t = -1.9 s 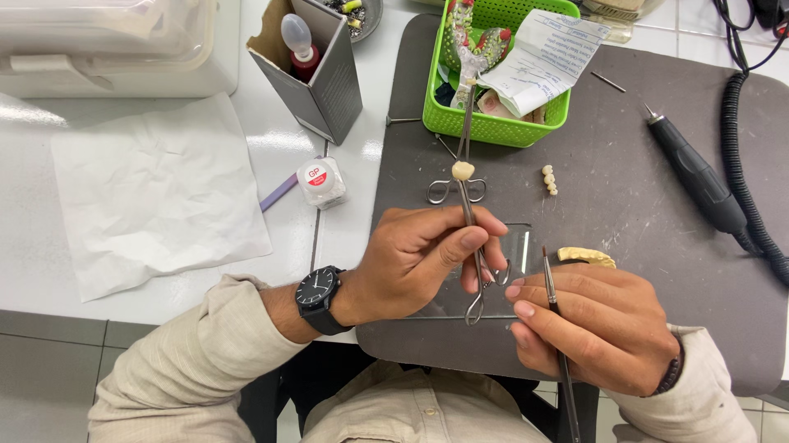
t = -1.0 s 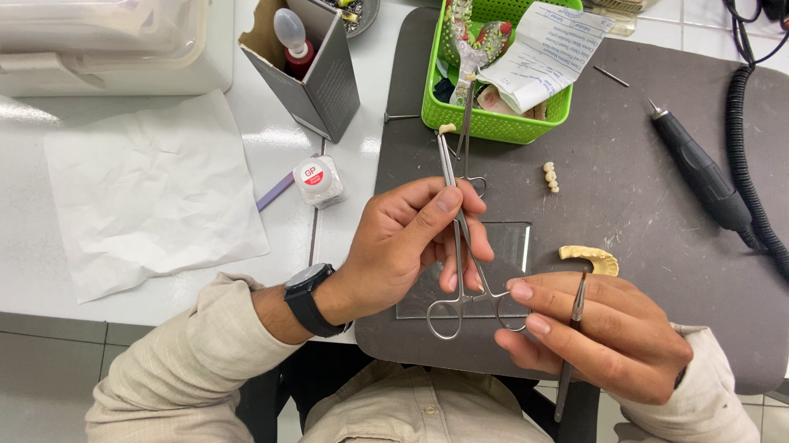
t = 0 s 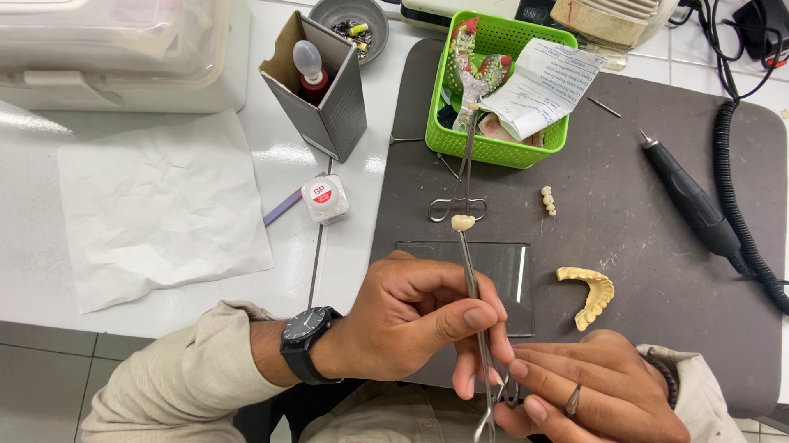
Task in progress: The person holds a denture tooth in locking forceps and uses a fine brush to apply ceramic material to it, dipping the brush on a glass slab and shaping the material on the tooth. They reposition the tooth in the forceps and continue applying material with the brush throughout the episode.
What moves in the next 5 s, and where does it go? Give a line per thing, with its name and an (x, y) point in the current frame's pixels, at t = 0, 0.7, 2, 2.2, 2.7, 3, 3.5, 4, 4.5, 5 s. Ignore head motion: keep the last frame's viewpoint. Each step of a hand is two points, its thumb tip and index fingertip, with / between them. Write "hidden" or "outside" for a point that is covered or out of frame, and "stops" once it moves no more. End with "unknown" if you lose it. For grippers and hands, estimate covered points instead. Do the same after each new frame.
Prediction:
steel locking forceps: (478, 322) (483, 303) (501, 258) (506, 251) (512, 239) (517, 244) (524, 272) (507, 273) (504, 274) (494, 269)
ivory denture tooth: (462, 223) (470, 197) (485, 158) (496, 155) (483, 144) (487, 142) (497, 183) (483, 201) (483, 204) (474, 195)
fine black-handled brush: (573, 401) (631, 418) (594, 389) (584, 375) (590, 376) (651, 317) (689, 264) (632, 265) (622, 260) (618, 248)
left hand: (481, 311)/(497, 323) (475, 273)/(504, 293) (494, 221)/(535, 211) (504, 215)/(547, 203) (508, 204)/(546, 202) (508, 204)/(536, 219) (517, 239)/(537, 263) (498, 250)/(513, 274) (495, 248)/(516, 273) (485, 241)/(503, 265)
right hand: (503, 401)/(525, 391) (533, 410)/(554, 381) (520, 366)/(550, 371) (513, 354)/(542, 360) (515, 334)/(542, 346) (601, 337)/(625, 312) (625, 242)/(610, 220) (570, 246)/(574, 228) (562, 240)/(571, 223) (572, 230)/(581, 215)

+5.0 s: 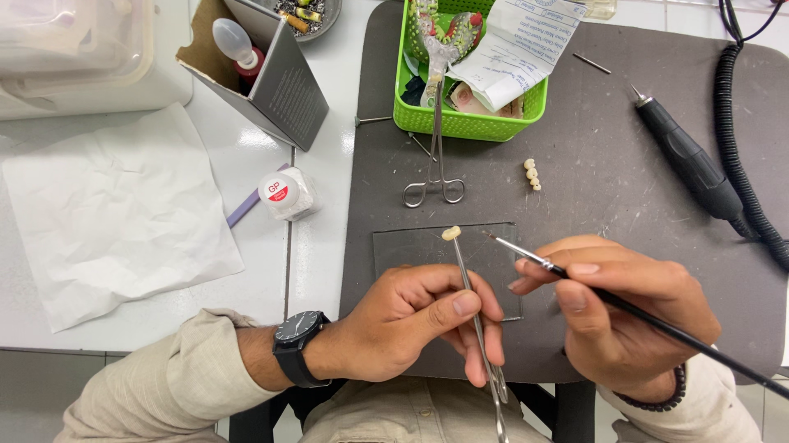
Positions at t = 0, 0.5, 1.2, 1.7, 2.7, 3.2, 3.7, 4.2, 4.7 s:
steel locking forceps: (480, 330) (472, 330) (364, 233) (375, 238) (446, 319) stops
ivory denture tooth: (451, 233) (442, 237) (280, 147) (301, 154) (423, 236) stops
fine black-handled brush: (641, 315) (613, 302) (526, 208) (512, 224) (578, 284) (566, 285) (564, 282) stops
left hand: (466, 296)/(492, 320) (459, 294)/(479, 318) (331, 208)/(375, 200) (343, 218)/(385, 209) (435, 286)/(469, 287) (437, 288)/(470, 299) stops
right hand: (577, 286)/(588, 264) (549, 284)/(558, 260) (453, 231)/(456, 240) (436, 251)/(441, 255) (519, 266)/(523, 249) (505, 267)/(510, 252) (501, 265)/(505, 251) stops

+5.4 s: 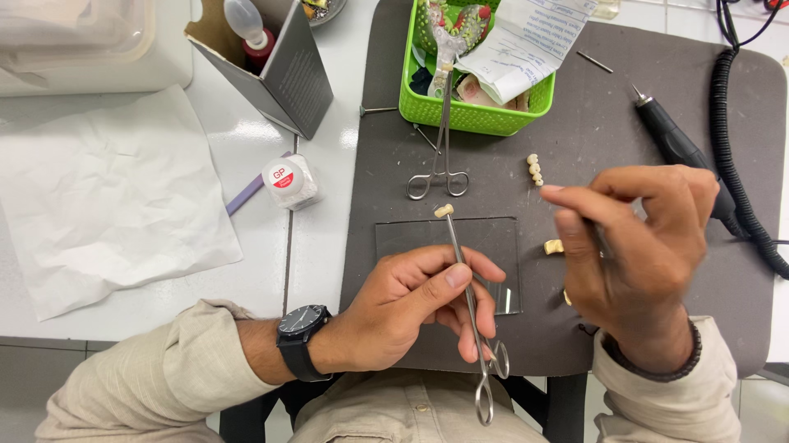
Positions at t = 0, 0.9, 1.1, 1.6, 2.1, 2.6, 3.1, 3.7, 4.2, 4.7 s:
steel locking forceps: (472, 311) (485, 314) (486, 314) (450, 290) (379, 194) (382, 201) (385, 202) (464, 282) (468, 303) (467, 302)
ivory denture tooth: (444, 210) (454, 213) (455, 214) (434, 189) (318, 100) (324, 105) (333, 113) (444, 194) (457, 216) (457, 213)
fine black-handled brush: (597, 234) (486, 239) (487, 242) (637, 166) (523, 189) (515, 197) (511, 193) (634, 233) (616, 250) (612, 241)
left hand: (456, 268)/(496, 281) (478, 278)/(510, 284) (474, 275)/(511, 285) (443, 248)/(495, 250) (349, 158)/(401, 136) (356, 164)/(406, 144) (361, 171)/(407, 151) (456, 250)/(492, 243) (463, 270)/(502, 275) (462, 266)/(500, 272)
right hand: (554, 208)/(561, 194) (533, 186)/(522, 171) (525, 185)/(517, 170) (572, 175)/(551, 170) (454, 232)/(449, 231) (447, 245)/(444, 244) (455, 239)/(449, 240) (571, 229)/(564, 219) (539, 236)/(538, 220) (528, 228)/(525, 216)

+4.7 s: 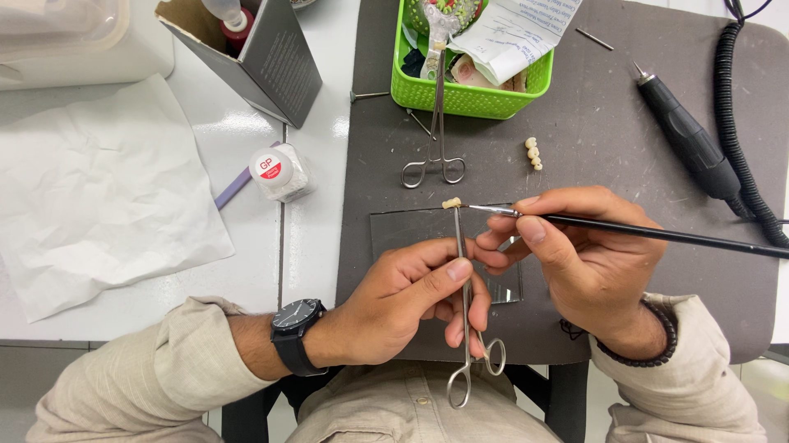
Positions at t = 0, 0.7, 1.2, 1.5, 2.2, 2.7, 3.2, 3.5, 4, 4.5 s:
steel locking forceps: (465, 302) (459, 298) (457, 291) (460, 296) (458, 299) (458, 300) (463, 298) (457, 302) (455, 304) (450, 277)
ivory denture tooth: (451, 202) (446, 199) (433, 188) (434, 193) (434, 199) (434, 199) (434, 199) (435, 201) (432, 204) (404, 178)
fine black-handled brush: (629, 229) (638, 212) (569, 229) (470, 236) (456, 226) (461, 229) (475, 238) (478, 236) (473, 233) (679, 163)
left hand: (458, 262)/(501, 267) (453, 258)/(497, 262) (445, 247)/(489, 253) (456, 269)/(487, 261) (456, 274)/(487, 272) (455, 276)/(489, 271) (461, 276)/(490, 271) (453, 273)/(489, 272) (448, 270)/(485, 272) (433, 245)/(470, 237)
right hand: (532, 216)/(528, 203) (566, 200)/(562, 185) (514, 182)/(516, 162) (508, 184)/(503, 169) (497, 178)/(495, 167) (506, 175)/(499, 165) (514, 172)/(506, 163) (514, 177)/(509, 169) (515, 180)/(513, 168) (581, 154)/(591, 142)

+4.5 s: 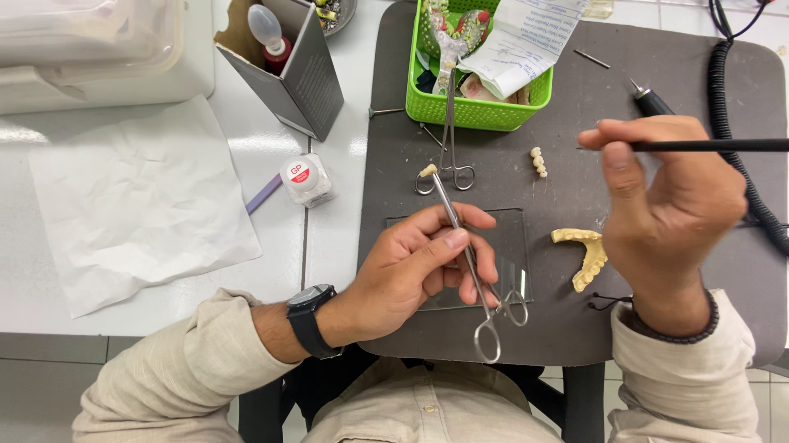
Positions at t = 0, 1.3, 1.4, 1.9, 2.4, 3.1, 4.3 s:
steel locking forceps: (472, 265) (472, 297) (470, 294) (471, 294) (468, 277) (531, 293) (496, 252)
ivory denture tooth: (428, 171) (455, 202) (454, 202) (456, 210) (445, 205) (543, 270) (461, 250)
fine black-handled brush: (690, 145) (644, 230) (630, 228) (594, 240) (620, 247) (617, 305) (618, 259)
left hand: (456, 234)/(491, 227) (464, 259)/(505, 255) (464, 258)/(505, 256) (466, 266)/(503, 263) (464, 262)/(497, 247) (531, 280)/(560, 254) (492, 263)/(504, 252)
right hand: (596, 142)/(605, 130) (573, 215)/(592, 204) (558, 219)/(572, 211) (532, 227)/(547, 215) (563, 221)/(562, 202) (537, 272)/(564, 246) (575, 207)/(557, 182)

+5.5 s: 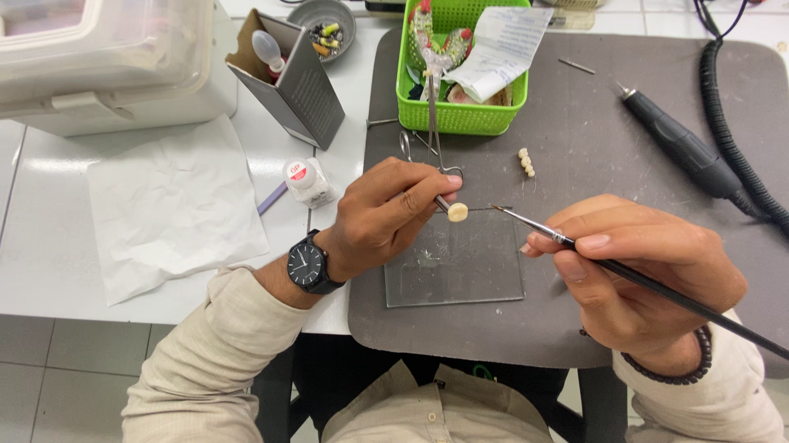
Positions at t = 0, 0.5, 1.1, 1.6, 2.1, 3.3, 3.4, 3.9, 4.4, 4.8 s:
steel locking forceps: (428, 185) (409, 180) outside outside outside outside outside outside outside outside
ivory denture tooth: (457, 213) (432, 212) outside outside outside outside outside outside outside outside
fine black-handled brush: (641, 279) (710, 281) (751, 438) outside outside outside outside outside outside outside
left hand: (442, 199)/(457, 177) (423, 197)/(439, 176) outside outside outside outside outside outside outside outside
right hand: (566, 245)/(593, 229) (656, 206)/(647, 181) (727, 379)/(728, 377) outside outside outside outside outside outside outside

